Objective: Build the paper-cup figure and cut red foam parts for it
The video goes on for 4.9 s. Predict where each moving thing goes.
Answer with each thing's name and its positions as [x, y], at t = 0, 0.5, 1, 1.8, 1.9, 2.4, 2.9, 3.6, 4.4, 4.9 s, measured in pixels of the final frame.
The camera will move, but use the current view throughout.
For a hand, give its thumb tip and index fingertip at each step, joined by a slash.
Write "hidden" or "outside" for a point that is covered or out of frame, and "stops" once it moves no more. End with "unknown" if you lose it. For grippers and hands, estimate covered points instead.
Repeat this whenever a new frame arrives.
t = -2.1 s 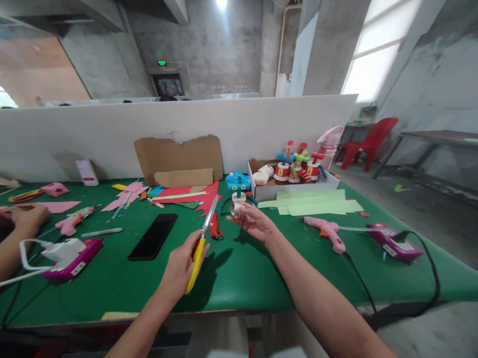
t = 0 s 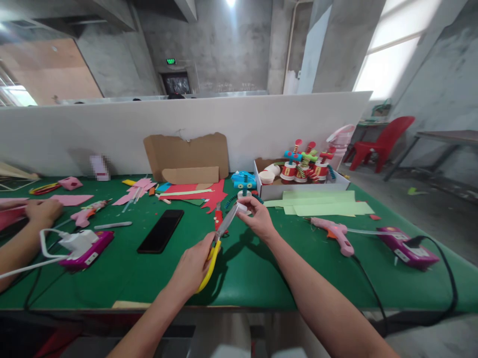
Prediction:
red and yellow handled scissors: [216, 241] [216, 239] [203, 229] [188, 232] stops
left hand: [212, 251]/[219, 239] [211, 253]/[219, 240] [204, 235]/[202, 230] [222, 205]/[223, 201] [235, 204]/[235, 196] [240, 208]/[238, 201] [239, 208]/[237, 202] [238, 209]/[237, 204] [238, 208]/[236, 203] [238, 208]/[235, 201]

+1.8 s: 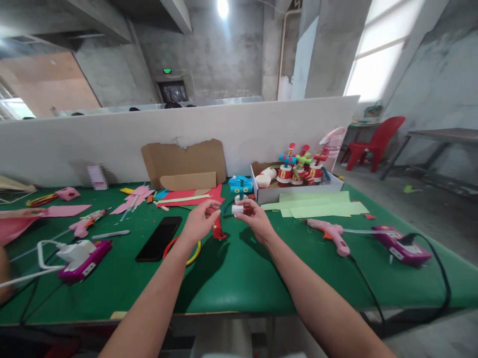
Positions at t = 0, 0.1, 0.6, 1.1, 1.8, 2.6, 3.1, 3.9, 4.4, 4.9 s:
left hand: [219, 210]/[219, 206] [231, 209]/[231, 200] [236, 213]/[235, 206] [235, 212]/[233, 206] [234, 214]/[234, 209] [234, 213]/[233, 208] [235, 212]/[231, 205] [233, 211]/[226, 215] [231, 208]/[226, 212] [233, 209]/[234, 212]

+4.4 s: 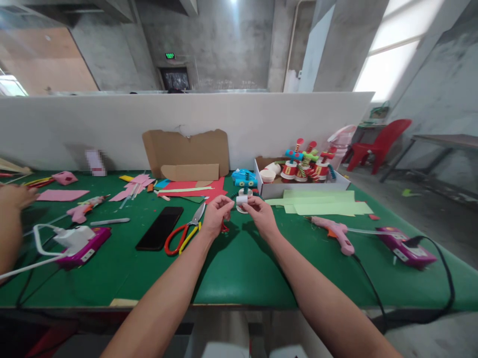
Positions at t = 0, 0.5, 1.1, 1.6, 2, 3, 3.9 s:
small white paper tube: [242, 200] [245, 200] [248, 199] [252, 199] [248, 199] [241, 205] [239, 205]
left hand: [237, 201]/[231, 204] [240, 203]/[239, 206] [238, 200]/[234, 210] [246, 211]/[241, 217] [243, 206]/[238, 206] [243, 209]/[238, 201] [244, 210]/[237, 203]
right hand: [242, 204]/[244, 204] [240, 203]/[247, 208] [245, 201]/[250, 206] [251, 195]/[255, 203] [249, 196]/[252, 204] [240, 206]/[245, 211] [240, 207]/[243, 211]

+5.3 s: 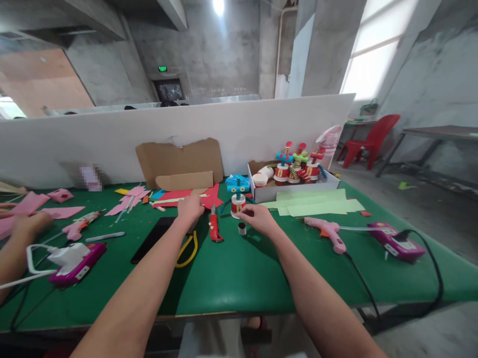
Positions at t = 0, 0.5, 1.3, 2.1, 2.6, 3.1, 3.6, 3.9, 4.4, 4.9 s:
small white paper tube: [242, 229] [242, 229] [237, 224] [246, 256] [250, 263] [248, 271] [246, 264] [251, 270] hidden hidden
notched red foam strip: [210, 201] [209, 220] [258, 268] [250, 291] [254, 294] [252, 305] [253, 288] [255, 288] [255, 283] [251, 276]
left hand: [199, 206]/[200, 207] [213, 245]/[218, 248] [238, 229]/[239, 223] [242, 261]/[244, 254] [248, 267]/[250, 261] [241, 261]/[244, 253] [242, 265]/[244, 259] [244, 271]/[252, 266] [242, 275]/[248, 259] [245, 273]/[249, 261]
right hand: [236, 214]/[240, 219] [223, 224]/[217, 234] [256, 261]/[256, 258] [248, 276]/[246, 253] [251, 267]/[249, 256] [248, 269]/[245, 260] [254, 264]/[251, 259] [255, 271]/[254, 266] [257, 268]/[253, 262] [249, 270]/[250, 264]

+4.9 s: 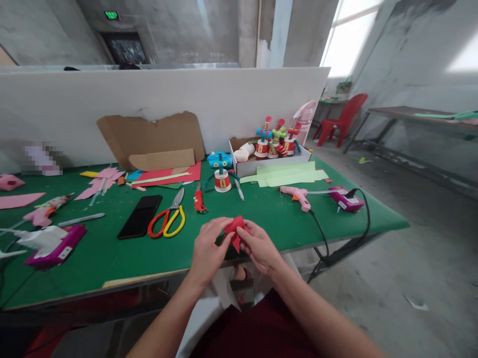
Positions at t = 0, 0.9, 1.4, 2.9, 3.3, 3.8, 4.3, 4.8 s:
small white paper tube: hidden hidden hidden hidden hidden [229, 200] [237, 211] [239, 210]
notched red foam strip: [236, 232] [237, 222] [234, 219] [218, 189] [220, 190] [221, 193] stops
left hand: [231, 230]/[234, 221] [229, 235]/[237, 218] [235, 236]/[239, 216] [220, 194]/[217, 188] [217, 191]/[214, 189] [215, 192]/[212, 188] [210, 196]/[209, 189] [213, 199]/[218, 194]
right hand: [235, 226]/[235, 223] [236, 223]/[237, 220] [241, 218]/[239, 223] [223, 196]/[223, 187] [222, 194]/[223, 190] [225, 203]/[227, 188] [227, 213]/[223, 199] [228, 212]/[227, 201]

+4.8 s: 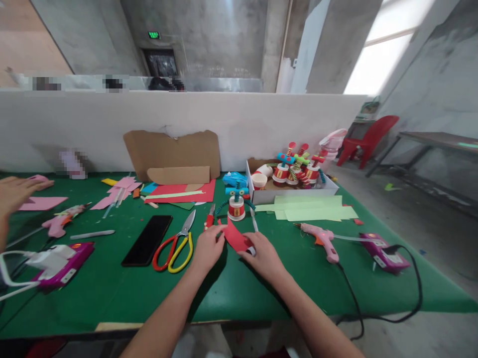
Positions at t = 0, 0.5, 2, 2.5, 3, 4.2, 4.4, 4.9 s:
small white paper tube: [252, 251] [265, 242] hidden hidden [243, 233] stops
notched red foam strip: [235, 237] [239, 237] [275, 209] stops
left hand: [223, 232]/[230, 227] [225, 229]/[232, 226] [234, 240]/[239, 236] [234, 243]/[239, 241] [240, 247]/[245, 248] [199, 199]/[202, 194] [197, 196]/[197, 196] [189, 185]/[188, 186]
right hand: [238, 251]/[239, 237] [256, 226]/[257, 231] [272, 204]/[293, 200] [232, 235]/[226, 215] [239, 237]/[233, 229] [226, 239]/[218, 242] stops

